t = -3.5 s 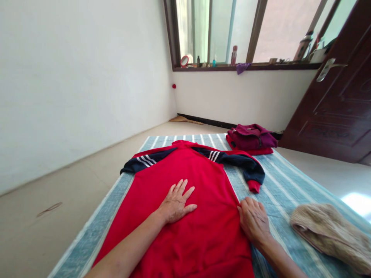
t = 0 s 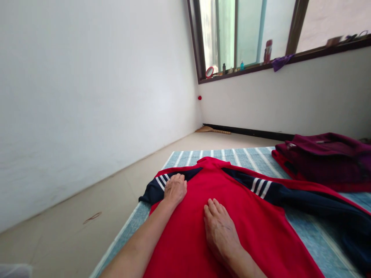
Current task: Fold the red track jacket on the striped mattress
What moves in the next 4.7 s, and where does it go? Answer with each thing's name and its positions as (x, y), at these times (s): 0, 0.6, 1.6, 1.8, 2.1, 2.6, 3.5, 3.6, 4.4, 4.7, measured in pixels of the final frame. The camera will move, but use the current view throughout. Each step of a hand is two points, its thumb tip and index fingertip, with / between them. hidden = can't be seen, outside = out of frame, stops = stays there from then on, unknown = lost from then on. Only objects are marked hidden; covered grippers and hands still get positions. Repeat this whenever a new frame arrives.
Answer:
red track jacket with navy sleeves: (210, 220) (209, 216) (211, 222) (211, 222) (211, 222) (211, 222) (211, 222) (211, 222) (222, 261) (224, 261)
left hand: (185, 181)/(186, 178) (201, 182)/(203, 179) (211, 189)/(207, 180) (191, 197)/(186, 187) (185, 202)/(183, 192) (165, 257)/(167, 234) outside outside outside outside
right hand: (210, 220)/(204, 206) (207, 218)/(204, 205) (211, 220)/(204, 205) (210, 219)/(204, 206) (210, 220)/(205, 207) (211, 220)/(208, 209) (212, 221)/(209, 211) stops

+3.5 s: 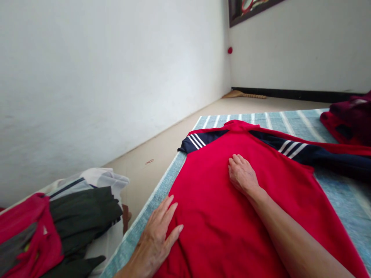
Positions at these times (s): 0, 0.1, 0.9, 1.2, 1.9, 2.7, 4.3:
red track jacket with navy sleeves: (235, 188) (235, 188) (236, 190) (237, 190) (241, 197) (239, 197) (230, 170)
left hand: (179, 227)/(180, 204) (172, 231)/(167, 209) (165, 248)/(164, 229) (167, 251)/(168, 228) outside outside (222, 210)/(227, 198)

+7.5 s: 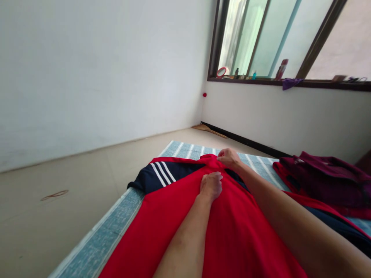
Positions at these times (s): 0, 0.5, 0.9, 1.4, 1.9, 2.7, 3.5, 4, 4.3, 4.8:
left hand: (223, 181)/(224, 178) (220, 179)/(224, 176) (210, 167)/(209, 159) (208, 162)/(211, 164) (211, 167)/(210, 168) (207, 165)/(206, 164) (204, 164)/(201, 163) (200, 165)/(199, 164) (197, 164)/(196, 166) (196, 164)/(195, 167)
right hand: (217, 159)/(218, 160) (211, 160)/(214, 159) (213, 161)/(213, 158) (207, 168)/(206, 166) (212, 176)/(207, 169) (212, 162)/(211, 162) (208, 167)/(202, 168) (207, 171)/(207, 176) (206, 171)/(206, 175) (206, 160)/(207, 157)

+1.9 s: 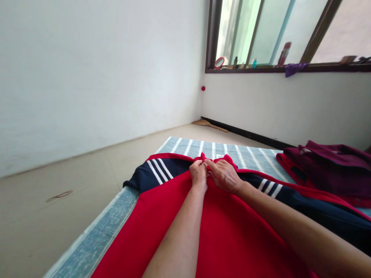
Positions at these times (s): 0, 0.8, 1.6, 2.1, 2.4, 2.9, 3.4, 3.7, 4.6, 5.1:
left hand: (209, 161)/(208, 163) (205, 160)/(204, 159) (202, 159)/(199, 159) (198, 160)/(197, 160) (195, 159)/(193, 161) stops
right hand: (211, 171)/(205, 164) (211, 157)/(210, 157) (207, 162)/(201, 163) (206, 166)/(205, 172) (205, 166)/(204, 170) (204, 155)/(205, 152) (201, 152)/(204, 149) (202, 154)/(205, 152) (206, 151)/(206, 150) (202, 164)/(204, 163)

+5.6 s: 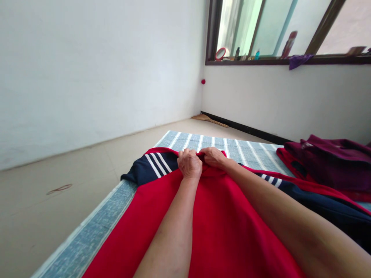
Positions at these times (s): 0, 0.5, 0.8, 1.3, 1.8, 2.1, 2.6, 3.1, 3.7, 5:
left hand: (195, 156)/(196, 154) (192, 155)/(194, 153) (191, 155)/(192, 152) (195, 153)/(195, 147) (212, 156)/(212, 160) (212, 159)/(210, 162) (201, 160)/(208, 160) (209, 161)/(213, 159) (216, 165)/(218, 165) (224, 166)/(223, 164)
right hand: (201, 157)/(201, 157) (205, 158)/(203, 159) (202, 158)/(203, 157) (216, 173)/(213, 167) (225, 160)/(223, 163) (227, 158)/(226, 162) (227, 159)/(225, 163) (220, 163)/(224, 168) (227, 153)/(233, 155) (233, 150)/(231, 153)

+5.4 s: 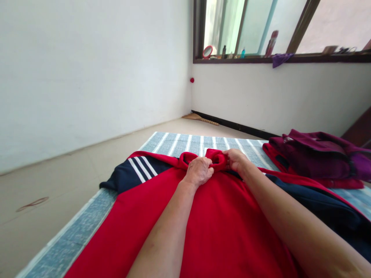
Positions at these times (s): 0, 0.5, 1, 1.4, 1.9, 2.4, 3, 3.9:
left hand: (211, 169)/(211, 169) (214, 171)/(214, 172) (221, 174)/(216, 176) (216, 175)/(216, 178) (206, 167)/(218, 157) (208, 167)/(213, 163) (210, 166)/(216, 166) (193, 154)/(193, 147)
right hand: (219, 150)/(218, 153) (216, 149)/(219, 151) (215, 151)/(219, 152) (215, 156)/(215, 155) (222, 161)/(221, 164) (224, 164)/(223, 168) (220, 179)/(214, 159) (218, 152)/(218, 152)

